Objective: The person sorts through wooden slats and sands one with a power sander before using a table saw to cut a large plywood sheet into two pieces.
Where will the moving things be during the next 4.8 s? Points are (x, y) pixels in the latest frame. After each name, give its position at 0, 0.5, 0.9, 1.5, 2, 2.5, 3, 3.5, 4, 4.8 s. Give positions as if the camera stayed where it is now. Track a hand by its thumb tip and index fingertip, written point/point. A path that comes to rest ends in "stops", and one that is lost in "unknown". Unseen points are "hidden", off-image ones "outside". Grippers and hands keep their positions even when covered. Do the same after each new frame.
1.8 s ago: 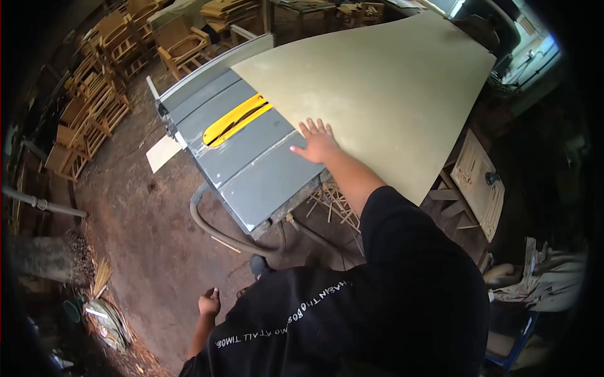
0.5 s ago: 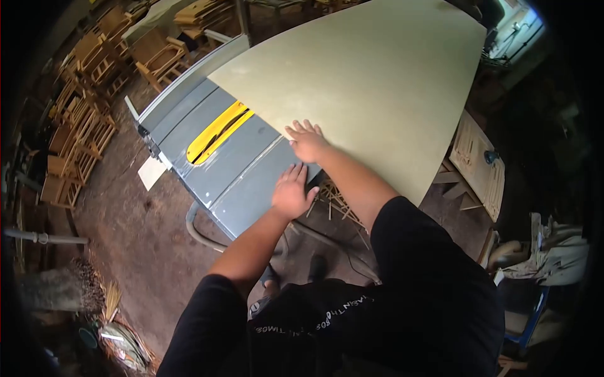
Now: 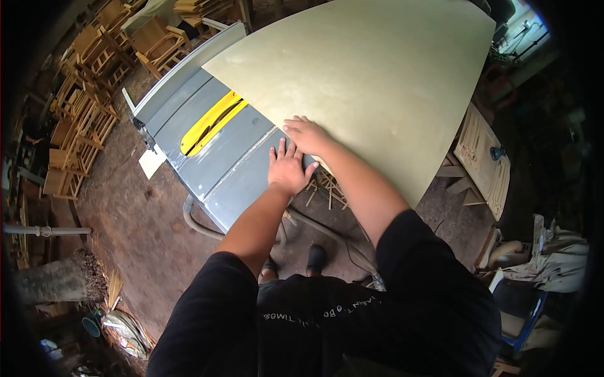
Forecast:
large pale plywood sheet: (370, 80) (370, 86) (368, 88) (364, 99) (363, 100) (356, 104) (335, 110) (313, 117) (298, 135) (245, 140)
right hand: (289, 129)/(290, 118) (410, 191)/(411, 191) (406, 196)/(410, 195) (402, 204)/(405, 204) (395, 211)/(400, 209) (387, 222)/(394, 217) (376, 234)/(382, 234) (365, 247)/(371, 245) (357, 285)/(353, 271) (242, 253)/(248, 256)

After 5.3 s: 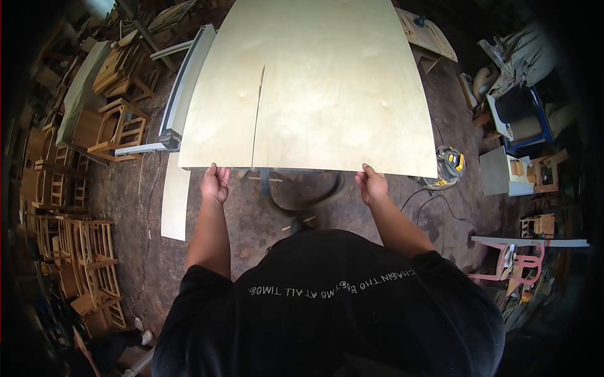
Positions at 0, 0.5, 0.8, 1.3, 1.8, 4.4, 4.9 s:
large pale plywood sheet: (310, 75) (319, 68) (317, 96) (298, 140) (287, 176) hidden hidden
left hand: (212, 164)/(215, 163) (210, 185)/(209, 180) (209, 206)/(209, 201) (210, 236)/(208, 230) (209, 263)/(212, 260) unknown
right hand: (365, 165)/(366, 167) (364, 189)/(366, 190) (363, 210)/(365, 210) (353, 237)/(352, 236) (337, 270)/(337, 267) unknown

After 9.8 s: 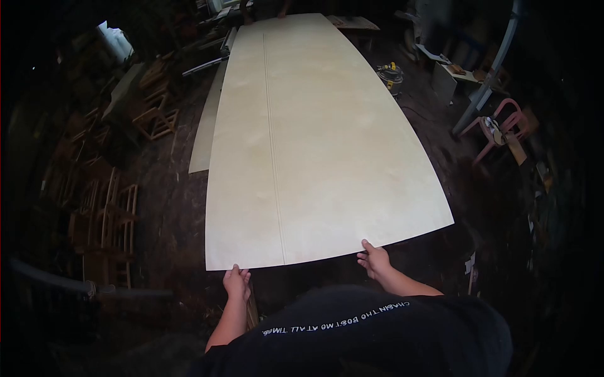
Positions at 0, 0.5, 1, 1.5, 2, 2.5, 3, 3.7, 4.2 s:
large pale plywood sheet: (307, 123) (335, 159) (337, 177) (341, 190) (342, 202) (362, 227) (365, 238) (366, 254) (373, 266)
left hand: (235, 265)/(238, 266) (237, 284)/(239, 284) (241, 303)/(243, 302) (246, 318)/(248, 316) (248, 327)/(250, 325) (246, 328)/(246, 325) (244, 331)/(244, 327) (255, 353)/(255, 349) (254, 359)/(254, 356)
right hand: (364, 241)/(365, 247) (371, 267)/(367, 272) (374, 288)/(369, 293) (378, 303)/(376, 307) (378, 316)/(376, 316) (387, 321)/(381, 320) (395, 314)/(385, 313) (389, 338)/(382, 340) (389, 349)/(381, 352)

